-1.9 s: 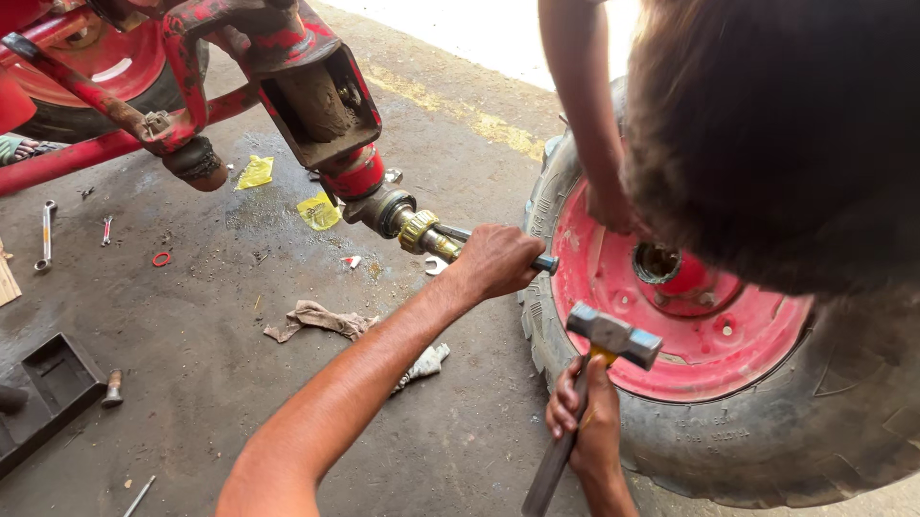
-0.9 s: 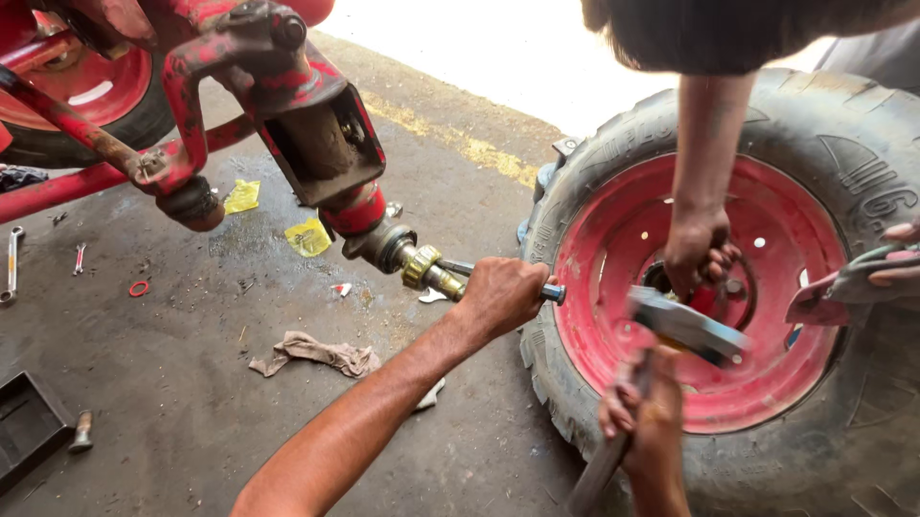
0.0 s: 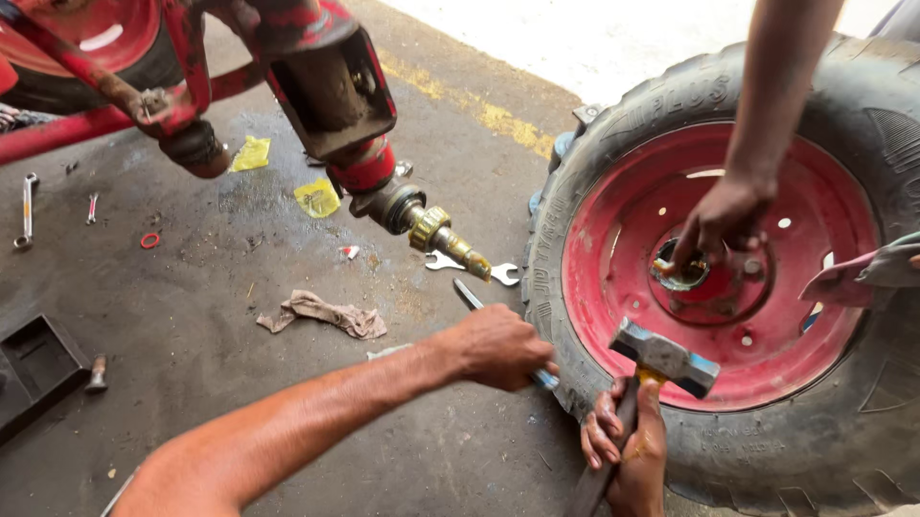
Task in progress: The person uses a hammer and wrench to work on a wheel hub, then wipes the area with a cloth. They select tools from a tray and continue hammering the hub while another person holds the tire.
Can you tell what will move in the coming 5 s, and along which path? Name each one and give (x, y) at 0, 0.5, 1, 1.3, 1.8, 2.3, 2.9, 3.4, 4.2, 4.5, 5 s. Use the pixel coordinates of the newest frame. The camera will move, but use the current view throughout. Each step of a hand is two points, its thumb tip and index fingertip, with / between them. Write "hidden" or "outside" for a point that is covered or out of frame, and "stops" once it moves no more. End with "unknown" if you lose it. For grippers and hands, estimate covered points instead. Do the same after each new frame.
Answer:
small sledge hammer: (647, 388) (589, 408) (555, 418) (558, 403) (595, 421) (663, 439) (602, 328) (611, 330) (654, 359) (622, 363) (608, 362)
yellow-banded steel chisel: (505, 335) (477, 300) (479, 297) (477, 298) (472, 300) (520, 280) (504, 247) (511, 245) (506, 268) (480, 263) (487, 264)
left hand: (548, 371)/(512, 366) (512, 339)/(501, 332) (513, 324)/(538, 322) (507, 323)/(530, 322) (499, 331)/(508, 329) (574, 306)/(583, 291) (553, 250)/(561, 233) (554, 251)/(563, 235) (556, 278)/(577, 255) (533, 267)/(559, 245) (539, 254)/(556, 244)
right hand: (660, 388)/(620, 395) (594, 413)/(560, 408) (541, 421)/(522, 416) (548, 408)/(526, 405) (591, 417)/(559, 413) (670, 455)/(620, 427) (613, 326)/(579, 339) (622, 329)/(586, 345) (664, 363)/(619, 375) (630, 369)/(589, 381) (611, 365)/(576, 371)

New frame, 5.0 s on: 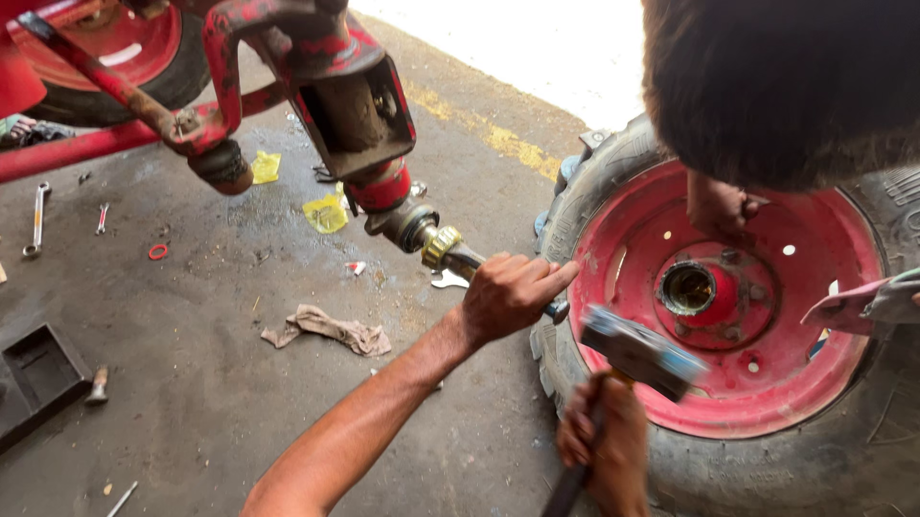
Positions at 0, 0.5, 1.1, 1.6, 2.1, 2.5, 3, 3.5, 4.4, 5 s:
small sledge hammer: (624, 382) (639, 379) (744, 448) (656, 400) (629, 417) (593, 378) (589, 373) (585, 368) (735, 465) (705, 433)
yellow-banded steel chisel: (506, 284) (504, 282) (501, 280) (509, 302) (499, 290) (498, 289) (494, 290) (499, 288) (500, 282) (540, 372)
left hand: (557, 275)/(574, 266) (551, 281)/(562, 278) (546, 279)/(554, 279) (561, 302)/(564, 303) (545, 289)/(562, 272) (564, 298)/(557, 271) (550, 293)/(548, 279) (548, 293)/(547, 284) (546, 282)/(547, 284) (570, 389)/(572, 385)
right hand: (627, 386)/(592, 390) (635, 388)/(607, 401) (747, 465)/(699, 434) (666, 403)/(618, 407) (634, 421)/(594, 422) (580, 387)/(561, 397) (577, 390)/(568, 402) (593, 383)/(557, 397) (681, 401)/(647, 415) (715, 445)/(667, 428)

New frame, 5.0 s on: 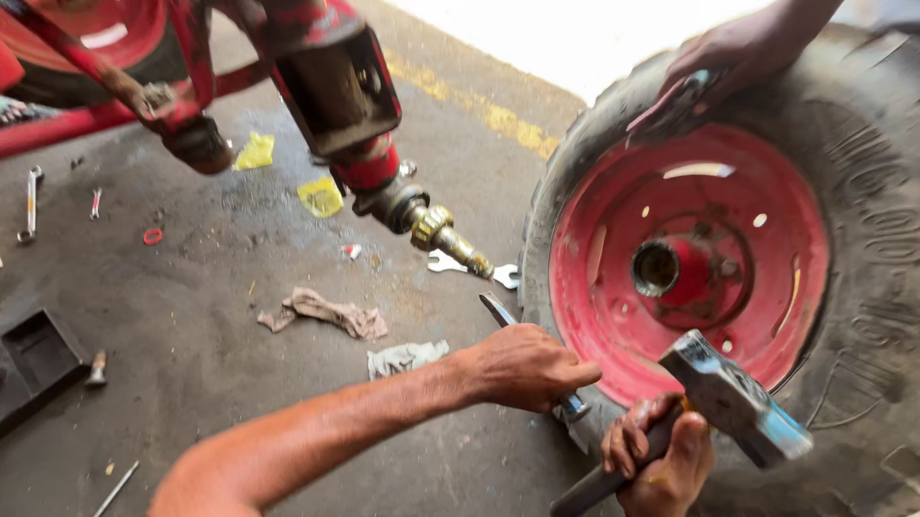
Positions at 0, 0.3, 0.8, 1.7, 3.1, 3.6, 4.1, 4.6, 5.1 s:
small sledge hammer: (697, 416) (651, 424) (571, 425) (523, 398) hidden hidden hidden (471, 483) (471, 483)
yellow-banded steel chisel: (532, 356) (494, 308) (478, 299) (468, 293) (405, 171) (475, 225) (464, 248) (378, 388) (341, 476)
light grey cloth: (407, 359) (407, 359) (407, 359) (407, 359) (407, 359) (407, 359) (407, 359) (407, 359) (363, 356)
left hand: (561, 373)/(564, 368) (522, 330)/(510, 331) (505, 321)/(501, 316) (489, 326)/(491, 320) (346, 37)/(391, 47) (405, 131)/(438, 129) (427, 160)/(457, 155) (392, 395)/(383, 376) (372, 382)/(374, 374)
right hand: (706, 428)/(659, 412) (656, 428)/(616, 425) (572, 425)/(540, 423) (510, 397)/(492, 404) (438, 440)/(443, 424) (507, 292)/(551, 262) (613, 285)/(694, 171) (246, 347)/(215, 307) (429, 418)/(425, 413)

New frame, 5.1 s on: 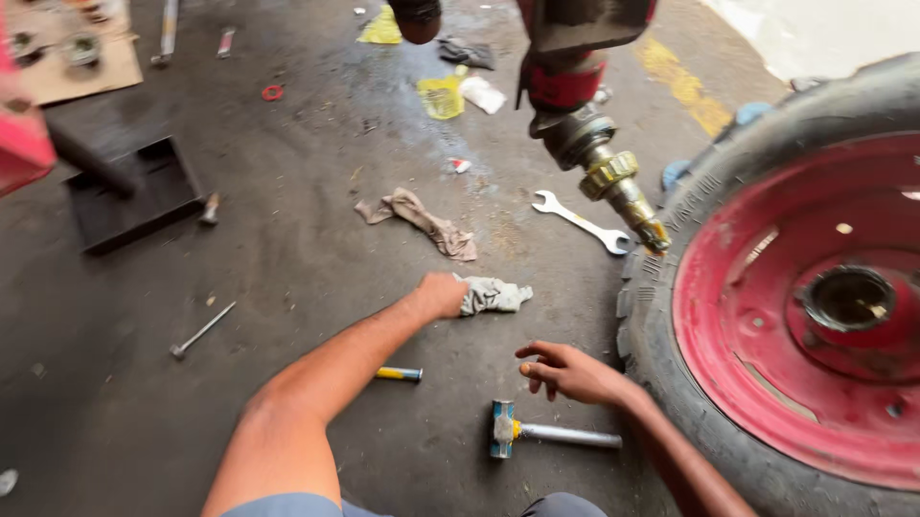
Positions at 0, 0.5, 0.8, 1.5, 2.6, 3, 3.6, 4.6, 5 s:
light grey cloth: (490, 296) (534, 328) (676, 351) hidden outside outside outside hidden outside
tractor wheel with red rim: (855, 304) (855, 304) (855, 304) outside (909, 81) (814, 6) outside outside outside
left hand: (450, 308)/(453, 300) (527, 318)/(519, 326) (608, 318)/(609, 301) outside outside outside outside outside outside
right hand: (526, 370)/(517, 362) (556, 377)/(545, 372) (598, 349)/(590, 331) outside outside outside outside outside/(843, 48) outside

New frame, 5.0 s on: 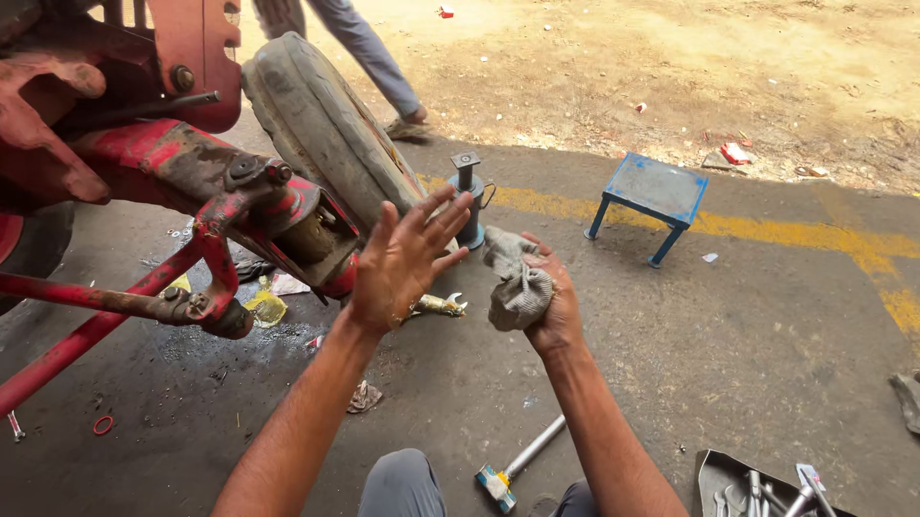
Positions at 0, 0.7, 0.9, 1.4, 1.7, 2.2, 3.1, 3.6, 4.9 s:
light grey cloth: (517, 283) (499, 302) (456, 320) (437, 346) (474, 315) (478, 337) (528, 362) (501, 348) (523, 309)
left hand: (387, 212)/(451, 191) (429, 250)/(455, 202) (383, 233)/(416, 195) (335, 235)/(396, 199) (342, 260)/(409, 209) (411, 289)/(412, 230) (493, 317)/(483, 293) (487, 306)/(503, 307) (499, 314)/(501, 284)
right hand: (531, 259)/(526, 235) (490, 302)/(480, 276) (472, 343)/(447, 312) (475, 350)/(441, 337) (495, 318)/(479, 292) (510, 316)/(489, 293) (489, 346)/(490, 309) (489, 328)/(514, 265) (532, 292)/(502, 282)

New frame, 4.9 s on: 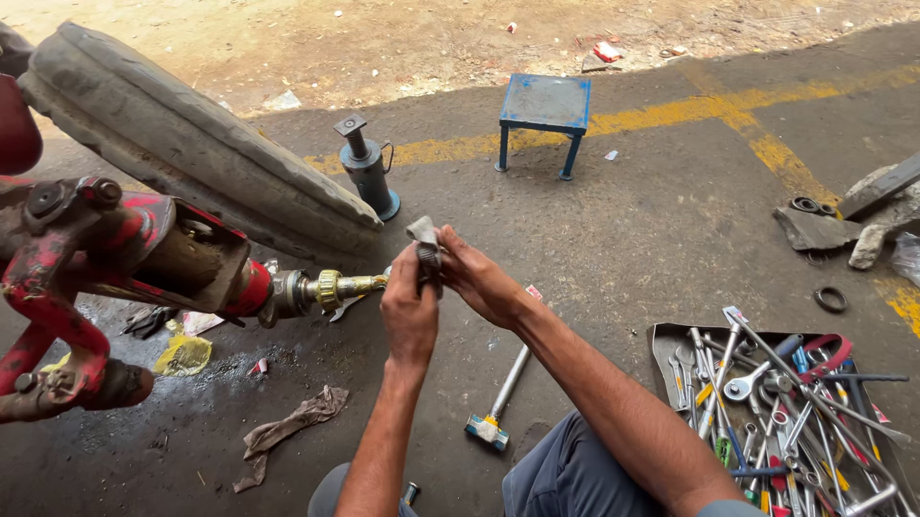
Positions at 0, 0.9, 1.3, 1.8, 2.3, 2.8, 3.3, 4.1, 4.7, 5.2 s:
yellow-banded steel chisel: hidden outside outside outside (454, 167) (482, 234) (483, 261) (444, 260) (461, 256) (455, 271)
light grey cloth: (427, 251) (476, 260) (603, 362) (603, 362) (590, 354) (588, 347) (509, 263) (514, 285) (510, 255) (509, 265)
left hand: (429, 271)/(422, 239) (482, 313)/(482, 279) (452, 316)/(452, 281) (350, 61)/(325, 44) (460, 172)/(475, 172) (473, 230)/(492, 234) (491, 266)/(494, 263) (448, 255)/(470, 255) (455, 250)/(479, 257) (435, 259)/(462, 260)
right hand: (455, 238)/(424, 237) (494, 229)/(489, 217) (574, 278)/(587, 254) (502, 257)/(494, 245) (588, 367)/(602, 346) (577, 371)/(588, 346) (523, 307)/(524, 288) (528, 294)/(520, 299) (532, 271)/(525, 276) (519, 297)/(515, 279)

